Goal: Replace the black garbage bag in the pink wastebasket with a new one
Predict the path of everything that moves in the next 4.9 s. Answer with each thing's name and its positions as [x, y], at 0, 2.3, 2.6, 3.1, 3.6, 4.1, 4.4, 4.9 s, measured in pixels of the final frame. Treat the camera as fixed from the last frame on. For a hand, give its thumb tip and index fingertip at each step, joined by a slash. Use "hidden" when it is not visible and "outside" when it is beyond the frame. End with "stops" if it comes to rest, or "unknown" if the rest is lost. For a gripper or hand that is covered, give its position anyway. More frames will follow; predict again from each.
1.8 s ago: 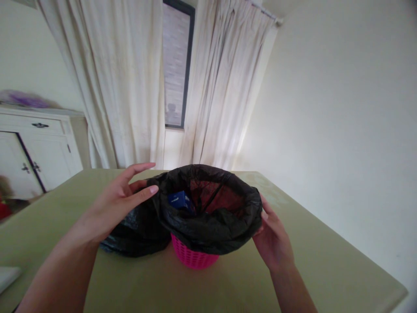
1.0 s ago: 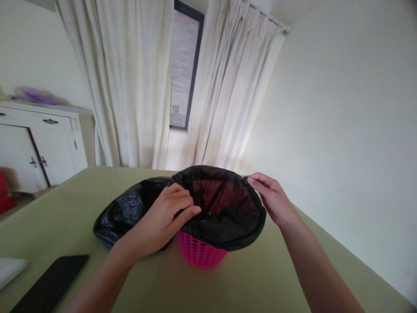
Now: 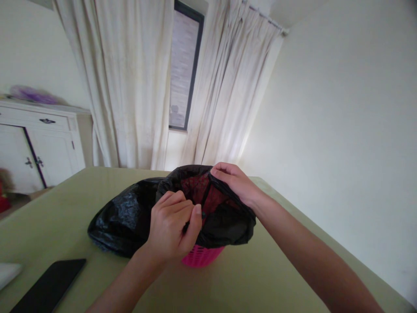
black garbage bag with trash: [215, 211] [239, 224] [238, 213] [245, 204] [243, 218] [249, 234] [237, 237] [229, 229]
left hand: [198, 205]/[190, 231] [192, 212]/[185, 232] [178, 201]/[172, 197] [216, 220]/[217, 194] [208, 222]/[236, 215] [242, 267]/[243, 211] [232, 252]/[251, 202] [231, 234]/[242, 199]
right hand: [207, 172]/[211, 176] [247, 233]/[253, 233] [273, 208]/[274, 197] [324, 208]/[348, 188] [277, 208]/[261, 209] [248, 227]/[245, 196] [234, 226]/[221, 218] [241, 225]/[229, 218]

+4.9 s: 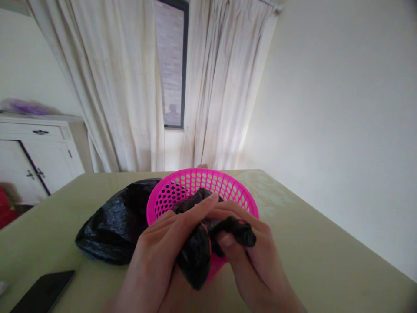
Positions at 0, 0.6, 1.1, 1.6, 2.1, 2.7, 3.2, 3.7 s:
black garbage bag with trash: [199, 239] [203, 237] [199, 227] [189, 218] [188, 218] [217, 176] [274, 180] [276, 251]
empty black garbage bag: [116, 223] [116, 223] [116, 223] [116, 223] [116, 223] [116, 223] [116, 223] [97, 225]
left hand: [205, 243]/[214, 201] [185, 234]/[210, 209] [177, 219]/[197, 209] [157, 184]/[162, 191] [145, 172]/[148, 168] [198, 254]/[205, 264] [149, 187]/[148, 191] [167, 203]/[162, 201]
right hand: [213, 234]/[199, 225] [206, 253]/[197, 244] [217, 240]/[207, 224] [223, 233]/[213, 233] [212, 216]/[209, 198] [235, 142]/[229, 141] [291, 176]/[284, 162] [279, 234]/[265, 214]

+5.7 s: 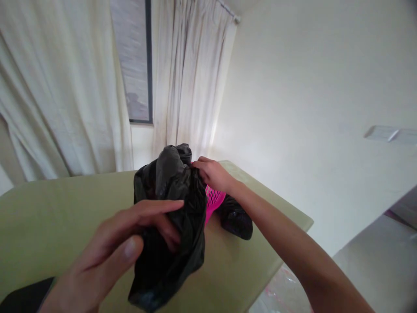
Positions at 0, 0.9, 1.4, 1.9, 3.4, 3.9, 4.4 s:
empty black garbage bag: [171, 222] [207, 185] [191, 189] [192, 200] [188, 191] [187, 198] [185, 204]
right hand: [203, 171]/[190, 170] [210, 169]/[208, 171] [214, 174]/[207, 171] [206, 174]/[201, 174] unknown

